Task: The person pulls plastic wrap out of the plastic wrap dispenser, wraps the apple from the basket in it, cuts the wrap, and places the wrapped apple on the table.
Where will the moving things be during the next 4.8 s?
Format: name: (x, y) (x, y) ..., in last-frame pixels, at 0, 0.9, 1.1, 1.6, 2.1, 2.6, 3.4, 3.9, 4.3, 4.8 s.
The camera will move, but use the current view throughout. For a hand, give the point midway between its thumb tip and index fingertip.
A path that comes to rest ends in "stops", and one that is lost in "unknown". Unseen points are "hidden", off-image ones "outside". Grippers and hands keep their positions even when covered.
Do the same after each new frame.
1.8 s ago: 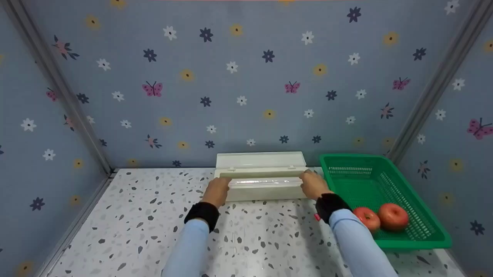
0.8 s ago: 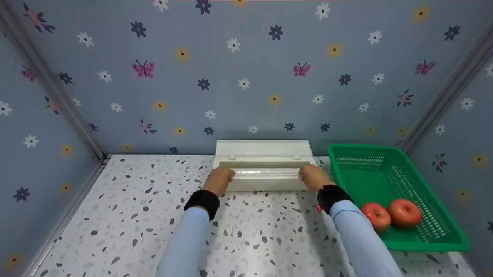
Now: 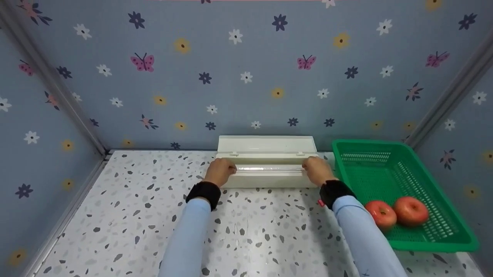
clear plastic wrap: (269, 168) (269, 163) (271, 162) (271, 160) (271, 158) (271, 155) (272, 152) (271, 150) (271, 146) (271, 144)
left hand: (231, 166) (227, 158) (227, 156) (226, 151) (226, 146) (225, 142) (224, 134) (223, 127) (222, 121) (222, 116)
right hand: (300, 165) (302, 159) (305, 158) (304, 152) (307, 148) (306, 142) (311, 136) (316, 130) (319, 124) (318, 117)

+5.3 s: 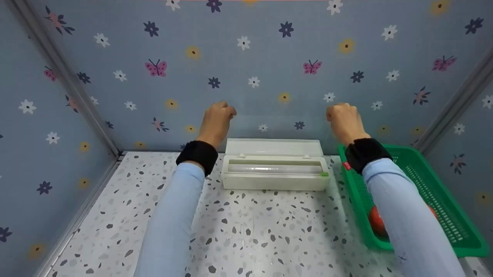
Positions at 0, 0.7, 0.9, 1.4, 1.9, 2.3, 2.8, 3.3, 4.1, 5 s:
clear plastic wrap: (279, 143) (280, 139) (280, 137) (281, 133) (281, 128) (281, 125) (282, 121) (283, 122) (285, 158) (288, 223)
left hand: (229, 111) (228, 101) (227, 98) (226, 90) (224, 81) (223, 74) (223, 65) (223, 67) (215, 149) (220, 271)
right hand: (326, 115) (328, 104) (329, 101) (331, 93) (333, 84) (336, 77) (338, 69) (343, 69) (368, 143) (361, 268)

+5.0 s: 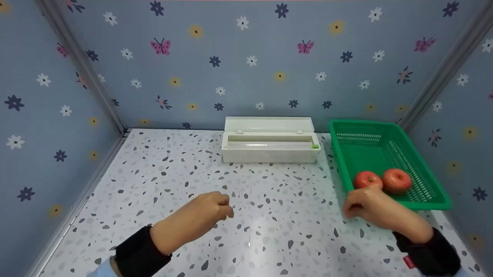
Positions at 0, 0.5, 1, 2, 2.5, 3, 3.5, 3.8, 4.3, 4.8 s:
clear plastic wrap: (280, 177) (276, 198) (275, 197) (274, 200) (275, 200) (275, 199) (277, 195) stops
left hand: (223, 213) (223, 236) (225, 244) (220, 240) (216, 249) (238, 228) (243, 214) (244, 213) (252, 205) (253, 205)
right hand: (340, 211) (328, 237) (322, 242) (319, 246) (316, 246) (301, 228) (324, 185) (350, 164) (355, 177) (355, 177)

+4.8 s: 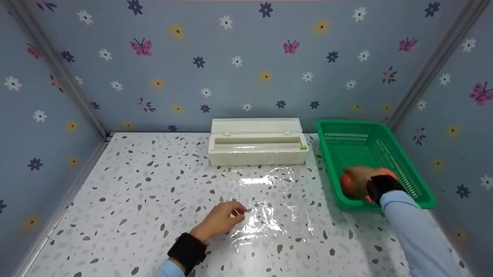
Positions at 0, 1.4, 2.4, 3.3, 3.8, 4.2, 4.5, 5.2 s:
red apple: (353, 184) (343, 160) (266, 218) stops
left hand: (240, 210) (234, 214) (236, 215) (238, 218) (239, 226) (243, 244) (244, 240) (245, 233)
right hand: (343, 178) (334, 158) (255, 214) (255, 215) (267, 209) (276, 239) (273, 242) (276, 233)

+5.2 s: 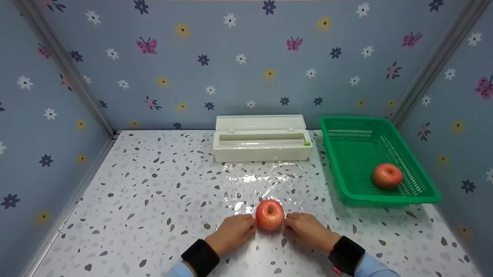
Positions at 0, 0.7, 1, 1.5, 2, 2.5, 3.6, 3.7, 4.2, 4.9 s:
clear plastic wrap: (265, 192) (264, 190) (264, 188) (267, 182) (266, 178) (265, 176) (261, 175) (261, 174) (260, 174) (263, 167)
red apple: (270, 215) (271, 214) (270, 212) (271, 210) (270, 205) (269, 201) (267, 194) (266, 193) (266, 191) (266, 186)
left hand: (249, 227) (270, 217) (266, 209) (267, 207) (266, 197) (265, 191) (240, 195) (236, 191) (220, 180) (257, 183)
right hand: (280, 227) (276, 224) (273, 222) (276, 209) (278, 200) (273, 196) (263, 192) (261, 190) (259, 188) (260, 182)

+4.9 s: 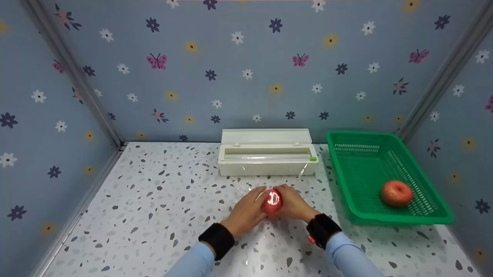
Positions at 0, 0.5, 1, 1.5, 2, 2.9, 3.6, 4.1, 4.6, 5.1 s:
clear plastic wrap: (269, 183) (269, 182) (269, 180) (269, 178) (270, 175) (269, 172) (269, 172) (269, 170) stops
red apple: (271, 202) (272, 199) (271, 196) (273, 195) (272, 191) (270, 184) (269, 184) (269, 182) (269, 178) (270, 176)
left hand: (262, 199) (263, 194) (264, 193) (269, 193) (269, 188) (262, 180) (261, 179) (262, 177) (261, 173) (264, 172)
right hand: (266, 198) (266, 195) (269, 191) (268, 187) (269, 187) (267, 180) (265, 179) (265, 177) (265, 174) (264, 172)

